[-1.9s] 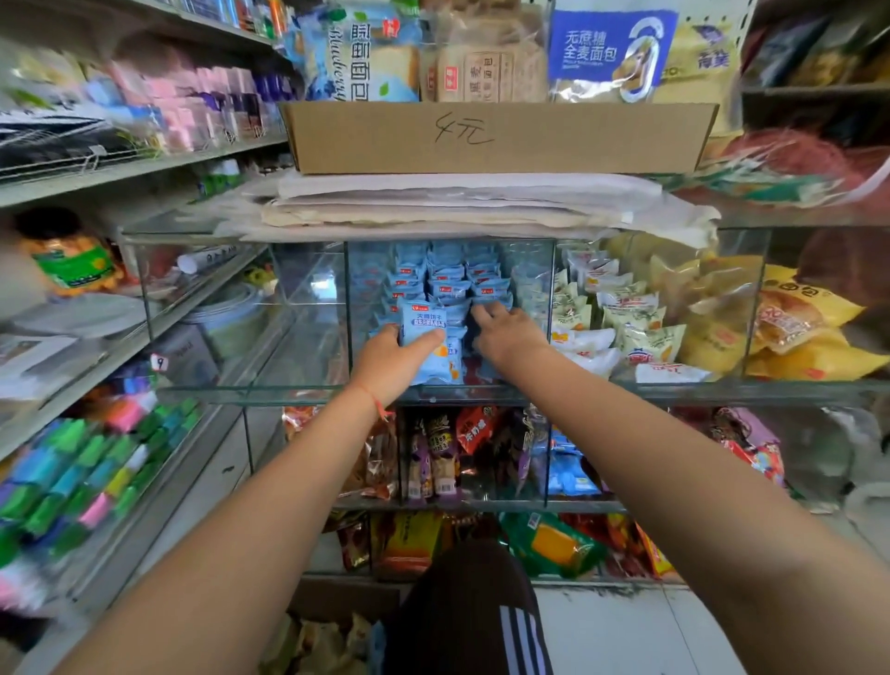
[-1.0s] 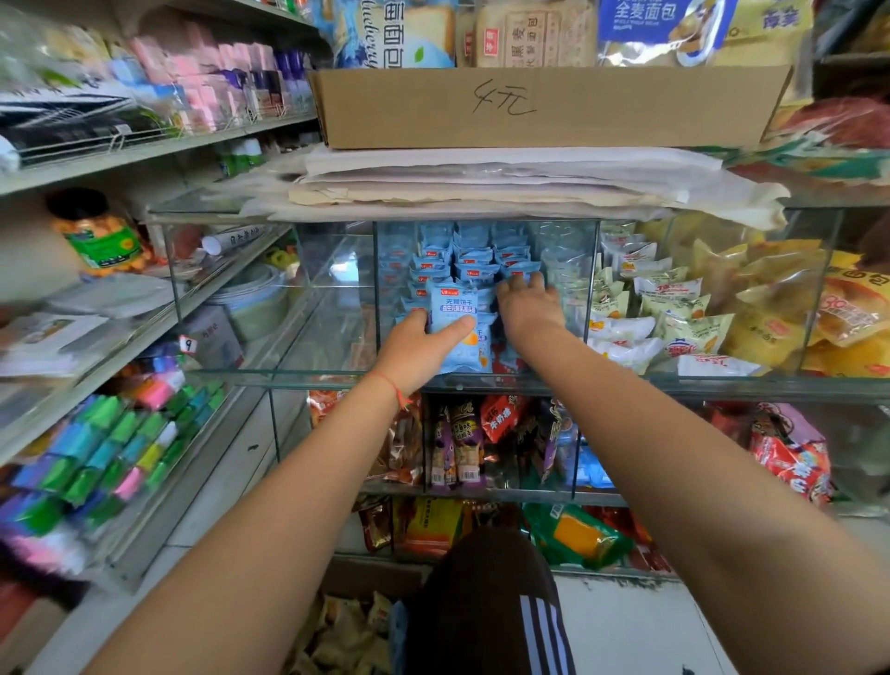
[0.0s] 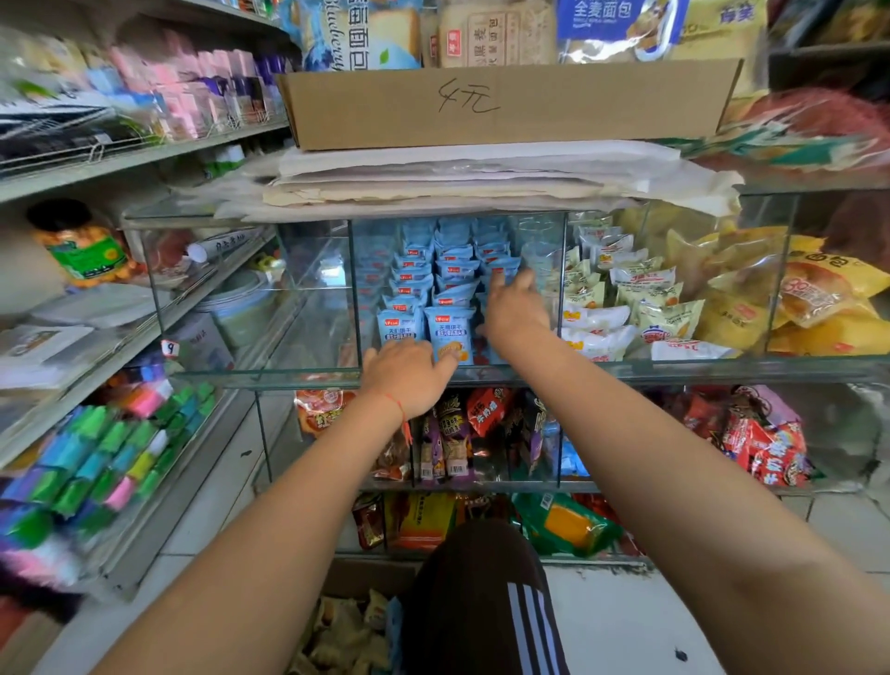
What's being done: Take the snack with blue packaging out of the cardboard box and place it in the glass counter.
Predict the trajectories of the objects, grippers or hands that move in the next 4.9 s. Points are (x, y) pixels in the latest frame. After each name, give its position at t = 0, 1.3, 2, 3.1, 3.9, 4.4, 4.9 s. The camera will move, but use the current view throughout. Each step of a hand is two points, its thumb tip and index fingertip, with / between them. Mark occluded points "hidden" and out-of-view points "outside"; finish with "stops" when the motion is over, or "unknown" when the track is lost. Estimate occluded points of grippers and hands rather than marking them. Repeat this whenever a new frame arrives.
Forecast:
blue snack packet: hidden hidden (294, 648) (234, 609) (168, 628) (205, 603) (250, 426)
blue snack packet: hidden outside outside (284, 567) (247, 600) (267, 588) (330, 414)
left hand: (458, 345)/(427, 375) (299, 642)/(299, 657) (305, 626)/(308, 639) (227, 574)/(255, 577) (146, 592)/(181, 597) (218, 611)/(215, 593) (279, 423)/(279, 407)
right hand: (488, 323)/(508, 278) (337, 613)/(347, 604) (305, 628)/(312, 633) (274, 569)/(293, 555) (225, 605)/(252, 580) (239, 590)/(259, 565) (321, 409)/(319, 388)

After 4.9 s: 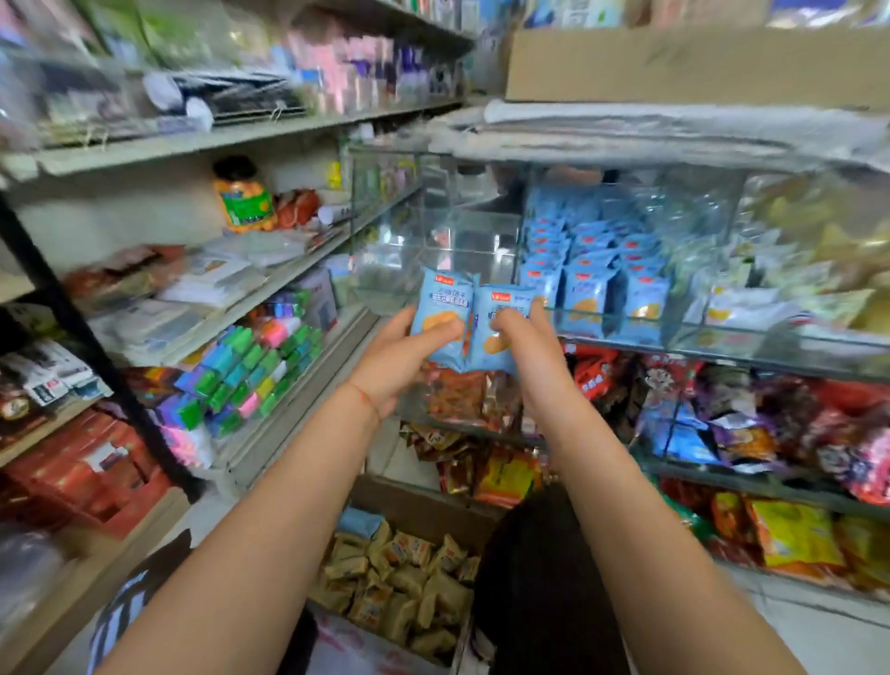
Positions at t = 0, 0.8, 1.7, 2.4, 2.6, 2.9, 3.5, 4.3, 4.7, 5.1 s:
blue snack packet: (444, 319) (540, 350) (540, 336) (594, 273) (586, 296) (589, 295) (597, 301) stops
blue snack packet: (498, 327) (542, 279) (541, 293) hidden hidden hidden hidden hidden hidden hidden
blue snack packet: (359, 523) (359, 523) (359, 523) (359, 523) (359, 523) (359, 523) (359, 523) (357, 525) (362, 529) (368, 453)
left hand: (461, 324)/(456, 314) (538, 376)/(537, 334) (543, 360)/(530, 326) (584, 321)/(564, 279) (579, 319)/(565, 281) (580, 321)/(565, 283) (472, 324)/(471, 332) (334, 521)/(335, 528) (338, 519)/(337, 528) (348, 432)/(350, 441)
right hand: (493, 320)/(489, 305) (536, 285)/(546, 253) (539, 278)/(544, 283) (593, 271)/(604, 238) (590, 282)/(585, 256) (601, 294)/(602, 273) (497, 299)/(507, 312) (350, 528)/(358, 516) (342, 533)/(365, 513) (361, 417)/(367, 449)

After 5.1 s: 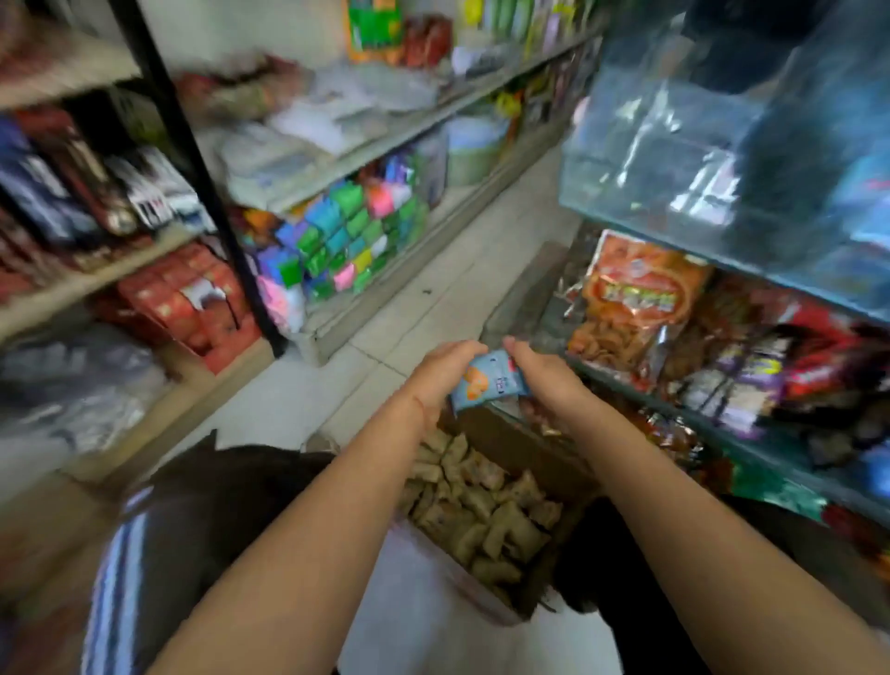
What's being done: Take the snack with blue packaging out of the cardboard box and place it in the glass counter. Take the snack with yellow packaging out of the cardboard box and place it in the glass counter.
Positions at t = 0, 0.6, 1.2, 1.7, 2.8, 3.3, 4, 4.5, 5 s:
blue snack packet: (488, 379) outside hidden hidden hidden hidden hidden hidden hidden
yellow snack packet: hidden hidden hidden hidden hidden hidden hidden (465, 433) (586, 272)
yellow snack packet: hidden hidden hidden hidden hidden hidden (423, 455) (421, 436) (504, 266)
left hand: (486, 355)/(488, 367) outside outside outside (455, 485)/(450, 492) (448, 486)/(444, 479) (422, 450)/(427, 449) (430, 439)/(410, 432) (521, 273)/(479, 237)
right hand: (505, 340)/(504, 381) outside outside outside (465, 519)/(473, 511) (456, 496)/(470, 495) (452, 462)/(453, 467) (459, 433)/(477, 434) (563, 260)/(586, 241)

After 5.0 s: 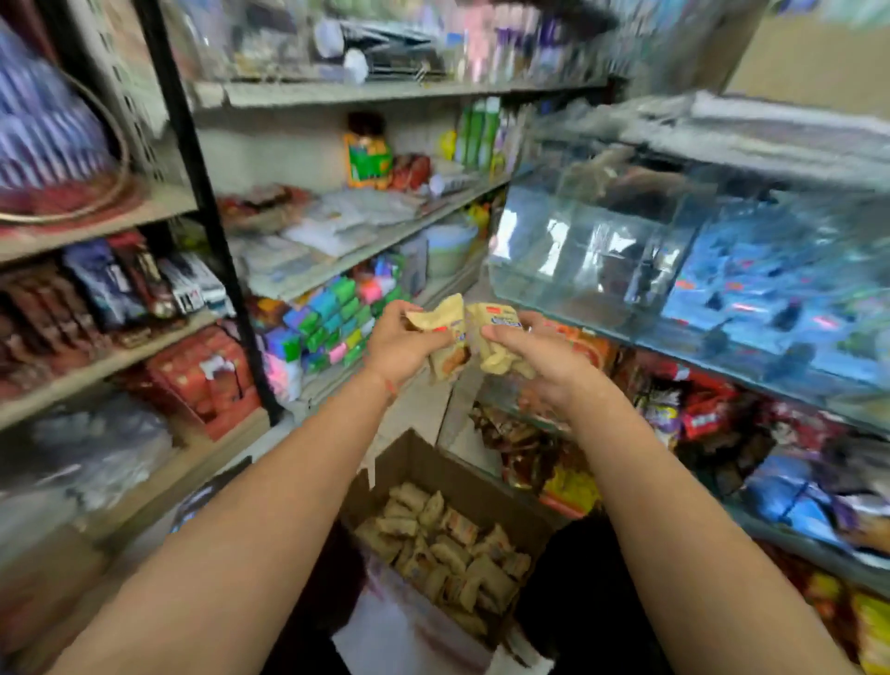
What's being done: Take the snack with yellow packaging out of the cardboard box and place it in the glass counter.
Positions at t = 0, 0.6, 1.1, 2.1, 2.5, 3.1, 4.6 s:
yellow snack packet: (498, 338) (610, 217) (584, 211) (571, 205) (566, 209) (569, 209) (575, 179)
yellow snack packet: (445, 335) (566, 220) (559, 236) (557, 255) (558, 253) (557, 253) (538, 256)
left hand: (455, 339)/(429, 317) (556, 242)/(566, 215) (549, 251)/(548, 232) (557, 257)/(543, 271) (559, 256)/(545, 272) (560, 256)/(545, 270) (566, 277)/(538, 287)
right hand: (477, 330)/(502, 319) (587, 226)/(609, 219) (570, 228)/(587, 228) (554, 238)/(547, 221) (555, 250)/(549, 238) (564, 240)/(573, 214) (533, 284)/(531, 260)

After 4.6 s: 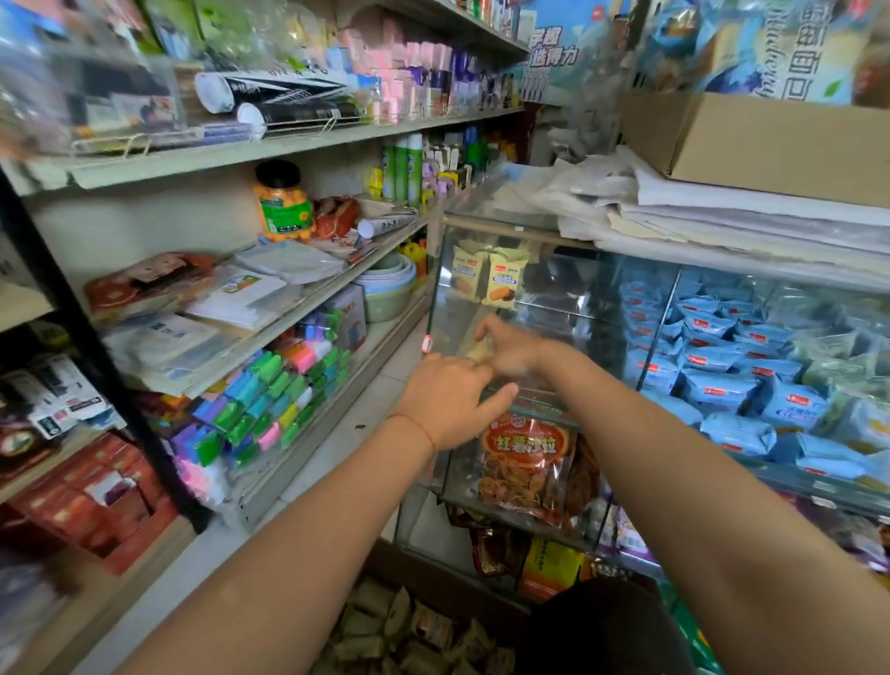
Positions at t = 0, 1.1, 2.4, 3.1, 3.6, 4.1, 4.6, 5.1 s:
yellow snack packet: (480, 352) (499, 288) stops
yellow snack packet: hidden hidden hidden hidden hidden hidden outside (399, 647)
left hand: (516, 382)/(485, 387) (516, 352)/(494, 373) (513, 352)/(487, 376) (512, 354)/(485, 378) (445, 400)/(432, 426) (395, 627)/(384, 651) (401, 669)/outside (417, 657)/(408, 654)
right hand: (478, 374)/(473, 343) (489, 303)/(517, 288) (499, 293)/(513, 286) (510, 296)/(525, 290) (494, 351)/(487, 348) (435, 612)/(436, 621) outside (434, 613)/(440, 622)

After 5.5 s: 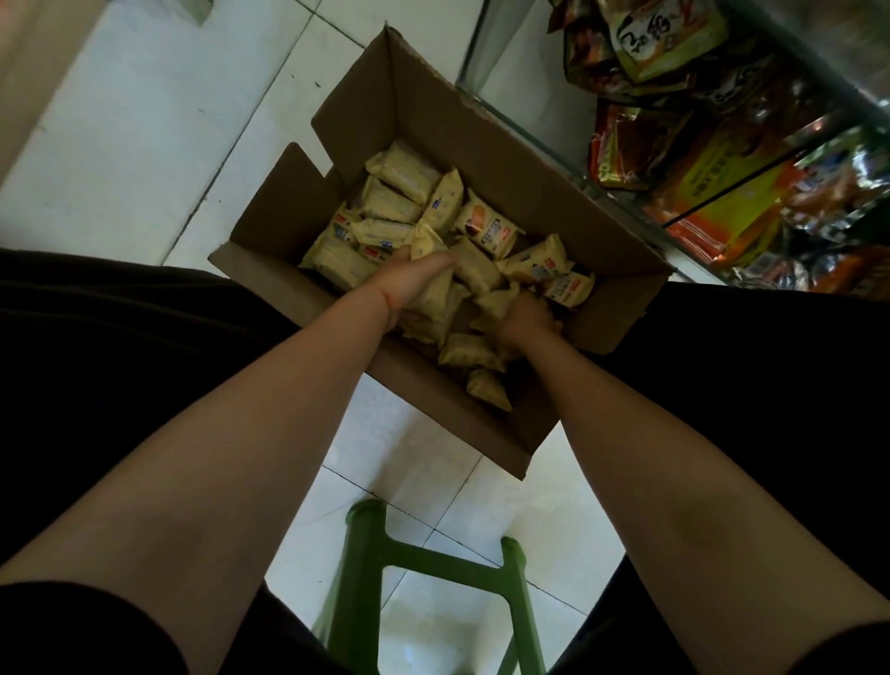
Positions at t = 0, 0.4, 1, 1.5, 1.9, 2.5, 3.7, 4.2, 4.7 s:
yellow snack packet: (430, 271) (411, 213) hidden hidden hidden hidden hidden hidden hidden
yellow snack packet: (496, 309) (539, 251) hidden hidden hidden hidden hidden hidden hidden
left hand: (460, 247)/(434, 247) (382, 168)/(449, 181) unknown
right hand: (473, 321)/(514, 300) (541, 150)/(475, 175) unknown

